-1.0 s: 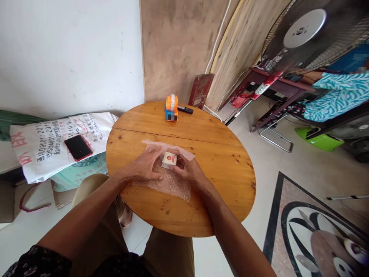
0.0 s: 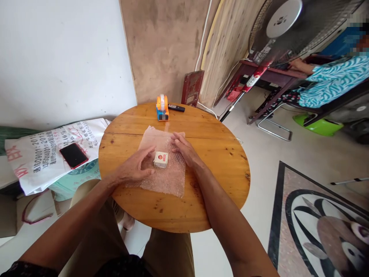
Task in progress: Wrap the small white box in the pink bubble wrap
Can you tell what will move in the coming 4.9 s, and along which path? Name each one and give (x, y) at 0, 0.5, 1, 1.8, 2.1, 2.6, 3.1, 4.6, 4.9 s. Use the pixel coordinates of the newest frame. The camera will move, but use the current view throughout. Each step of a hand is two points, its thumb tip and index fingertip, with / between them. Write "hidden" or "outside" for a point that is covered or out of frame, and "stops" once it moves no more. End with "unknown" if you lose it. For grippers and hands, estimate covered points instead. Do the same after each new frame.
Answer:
pink bubble wrap sheet: (163, 162) (163, 163) (166, 150) (165, 150) (165, 150) (165, 149) stops
left hand: (154, 170)/(155, 147) (147, 185)/(150, 187) (155, 154)/(154, 156) (159, 153)/(156, 155) (158, 153)/(155, 155) (160, 152)/(158, 150) (150, 154)/(149, 148) (163, 157)/(159, 157) (160, 161)/(162, 162)
right hand: (174, 140)/(172, 133) (171, 145)/(166, 142) (174, 139)/(166, 148) (168, 155)/(173, 156) (168, 155)/(172, 155) (172, 153)/(166, 153) (161, 163)/(161, 160) (161, 164)/(159, 149) (161, 164)/(159, 148)

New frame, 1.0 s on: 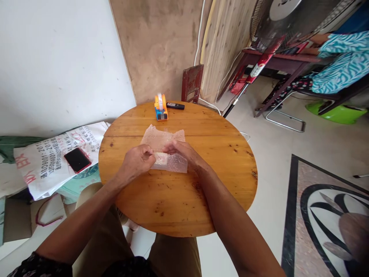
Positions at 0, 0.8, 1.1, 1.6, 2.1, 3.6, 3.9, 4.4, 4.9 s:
left hand: (153, 156)/(152, 157) (157, 154)/(154, 156) (156, 154)/(154, 156) (158, 153)/(156, 151) (148, 156)/(147, 150) (162, 158)/(157, 159) (158, 163)/(160, 163) (161, 161)/(161, 161) (160, 161)/(162, 161)
right hand: (172, 139)/(165, 148) (167, 156)/(172, 156) (167, 155)/(171, 156) (170, 154)/(164, 154) (160, 164)/(160, 161) (160, 165)/(157, 150) (160, 165)/(157, 149) (162, 167)/(159, 145) (176, 156)/(171, 144)

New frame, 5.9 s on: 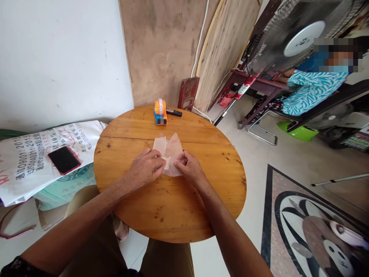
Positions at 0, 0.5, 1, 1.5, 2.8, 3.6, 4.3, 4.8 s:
pink bubble wrap sheet: (168, 155) (163, 153) (160, 152) (160, 152) (162, 155) (163, 152) (162, 163) (160, 171)
small white box: (166, 163) hidden hidden hidden hidden hidden (162, 165) (160, 172)
left hand: (161, 164)/(164, 166) (162, 165)/(165, 163) (157, 165)/(160, 152) (160, 163)/(160, 162) (160, 163)/(167, 158) (159, 163)/(166, 159) (160, 163)/(159, 147) (153, 169)/(160, 163)
right hand: (176, 163)/(178, 161) (167, 159)/(167, 146) (165, 169)/(162, 146) (167, 168)/(161, 146) (160, 141)/(167, 141) (162, 136)/(168, 137) (164, 162)/(166, 163) (165, 175)/(160, 176)

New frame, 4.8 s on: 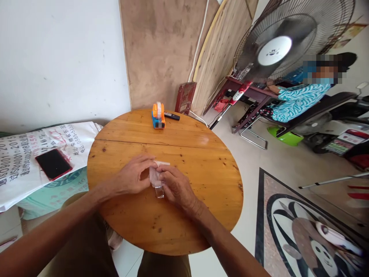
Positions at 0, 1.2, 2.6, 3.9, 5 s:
pink bubble wrap sheet: (158, 177) (164, 164) (163, 170) (166, 159) (166, 160)
small white box: (158, 178) (165, 167) (164, 171) (169, 160) (169, 160)
left hand: (151, 175)/(158, 169) (167, 167)/(167, 160) (165, 166)/(164, 162) (156, 160)/(158, 151) (67, 162)/(45, 153)
right hand: (164, 181)/(158, 183) (168, 161)/(168, 150) (168, 164)/(162, 164) (168, 169)/(171, 149) (178, 152)/(183, 146)

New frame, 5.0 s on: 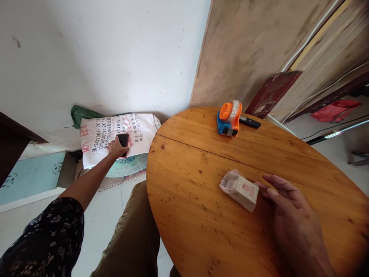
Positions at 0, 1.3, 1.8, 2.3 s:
left hand: (129, 149)/(118, 137) (114, 137)/(114, 138) unknown
right hand: (265, 187)/(271, 178) (271, 188)/(276, 180) (273, 189)/(278, 180) (270, 187)/(275, 179)

